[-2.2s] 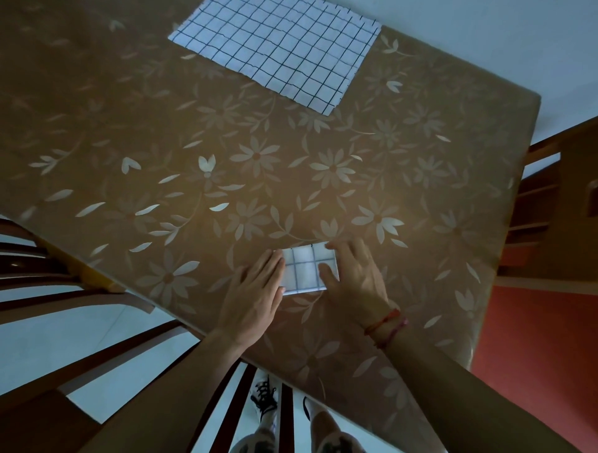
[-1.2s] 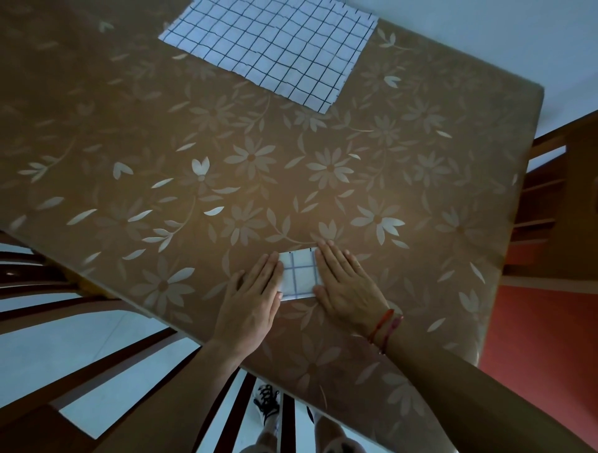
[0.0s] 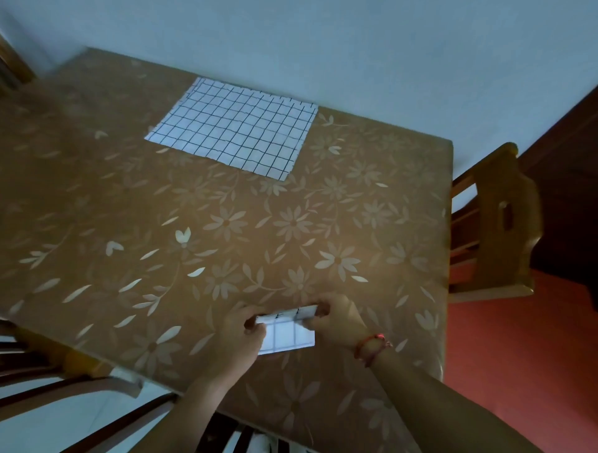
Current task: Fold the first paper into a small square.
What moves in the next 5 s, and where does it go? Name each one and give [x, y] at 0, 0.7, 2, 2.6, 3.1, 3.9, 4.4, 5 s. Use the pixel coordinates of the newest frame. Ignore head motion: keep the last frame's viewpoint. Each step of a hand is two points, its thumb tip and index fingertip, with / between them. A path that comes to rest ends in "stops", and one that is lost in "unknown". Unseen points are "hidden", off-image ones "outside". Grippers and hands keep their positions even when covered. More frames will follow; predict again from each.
small folded grid paper: [286, 330] [353, 301] [366, 255] stops
left hand: [259, 325]/[269, 323] [329, 316]/[328, 296] [342, 245]/[344, 248] [336, 241]/[330, 246] [343, 262]/[344, 243] [344, 253]/[347, 236] [325, 241]/[334, 242] [333, 252]/[343, 250]
right hand: [303, 320]/[304, 315] [381, 306]/[384, 302] [386, 260]/[388, 261] [396, 254]/[396, 253] [350, 262]/[357, 243] [383, 269]/[387, 252] [410, 256]/[399, 248] [398, 255]/[386, 259]

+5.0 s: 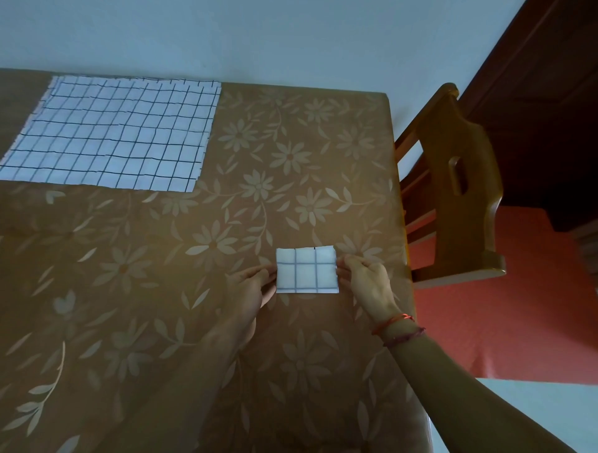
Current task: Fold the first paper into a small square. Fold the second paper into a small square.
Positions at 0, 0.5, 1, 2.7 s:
left hand: [266, 273]/[277, 268] [266, 272]/[279, 266] [247, 271]/[255, 264] unknown
right hand: [344, 257]/[330, 267] [342, 261]/[333, 273] [332, 257]/[330, 249] unknown

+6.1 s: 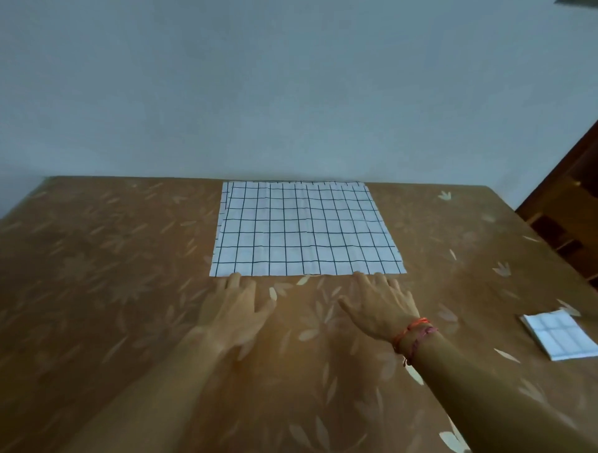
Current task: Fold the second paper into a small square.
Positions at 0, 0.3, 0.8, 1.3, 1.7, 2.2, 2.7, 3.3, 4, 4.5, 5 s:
white grid paper sheet: [301, 225] [301, 225] [301, 228] [299, 251] [299, 291] [285, 360] [242, 425] outside outside outside outside
left hand: [272, 291]/[256, 284] [270, 282]/[258, 261] [266, 281]/[252, 268] [225, 294]/[230, 293] [195, 354]/[205, 337] outside outside outside outside outside outside
right hand: [338, 303]/[357, 288] [337, 281]/[351, 254] [342, 278]/[355, 272] [383, 295]/[380, 284] [382, 375]/[383, 381] outside outside outside outside outside outside

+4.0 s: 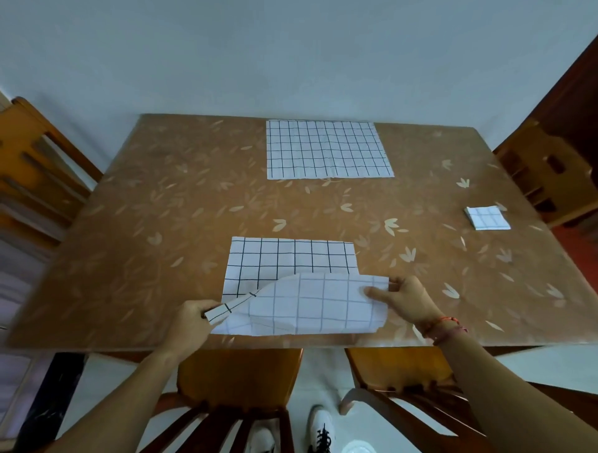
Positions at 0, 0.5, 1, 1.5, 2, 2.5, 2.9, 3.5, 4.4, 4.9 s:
white grid paper sheet: [297, 291] [291, 284] [289, 272] [292, 273] [296, 275] stops
left hand: [227, 319]/[230, 319] [221, 290]/[228, 288] [232, 260]/[228, 271] [229, 295]/[218, 276] [236, 291]/[226, 275] [289, 330]/[290, 315] [289, 342]/[287, 321] [266, 341]/[261, 317] [272, 326]/[264, 301] [297, 324]/[300, 302]
right hand: [366, 292]/[368, 289] [359, 295]/[363, 296] [353, 314]/[359, 315] [351, 305]/[360, 307] [360, 313]/[368, 302] [316, 320]/[318, 294] [295, 355]/[302, 321] [295, 357]/[304, 321] [346, 337]/[357, 313] [357, 306]/[362, 291]

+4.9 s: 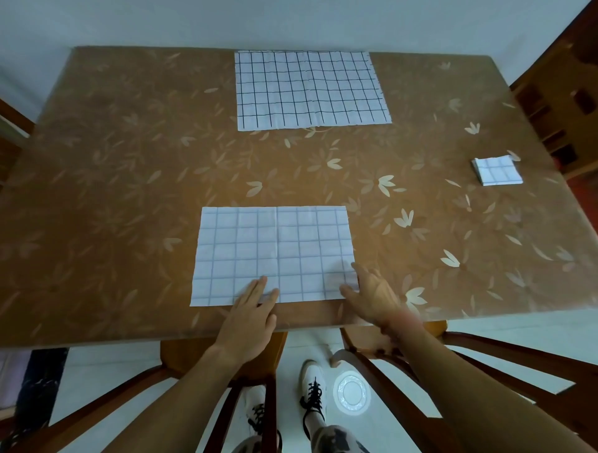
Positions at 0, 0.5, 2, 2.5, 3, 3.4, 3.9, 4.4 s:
white grid paper sheet: [276, 254] [275, 253] [290, 275] [281, 290] [274, 255] [273, 250] stops
left hand: [275, 308]/[278, 282] [276, 307]/[279, 280] [242, 306]/[270, 284] [227, 315]/[236, 305] [220, 291]/[225, 297] [231, 283]/[226, 285] [234, 282]/[227, 276] [268, 306]/[269, 288]
right hand: [344, 284]/[351, 266] [346, 255]/[350, 265] [375, 298]/[374, 292] unknown

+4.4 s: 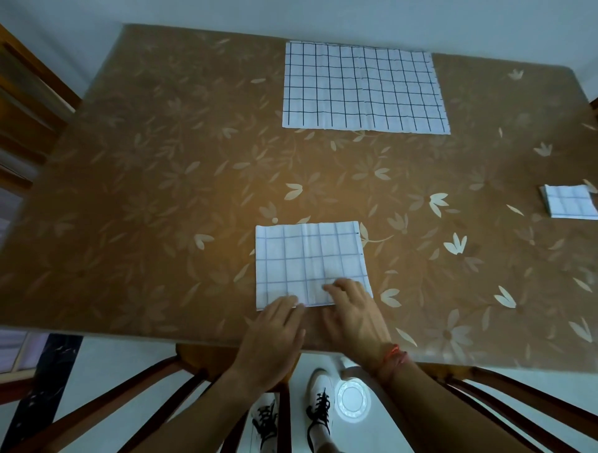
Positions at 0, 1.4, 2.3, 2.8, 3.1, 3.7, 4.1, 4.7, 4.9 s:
white grid paper sheet: [311, 263] [311, 265] [304, 265] [312, 264] [333, 261] [325, 271] [316, 294] [313, 283] [312, 281]
left hand: [301, 326]/[303, 305] [271, 334]/[266, 311] [269, 329]/[269, 305] [270, 328]/[269, 302] [291, 319]/[285, 292] [298, 317]/[311, 298] [291, 332]/[293, 314] [273, 301]/[273, 296] [272, 296]/[268, 283]
right hand: [330, 306]/[327, 288] [356, 292]/[360, 277] [348, 269]/[349, 273] [350, 264]/[354, 264] [375, 273]/[376, 276] [355, 315]/[359, 297] [356, 326]/[355, 309] [349, 298]/[355, 297] [347, 293]/[353, 281]

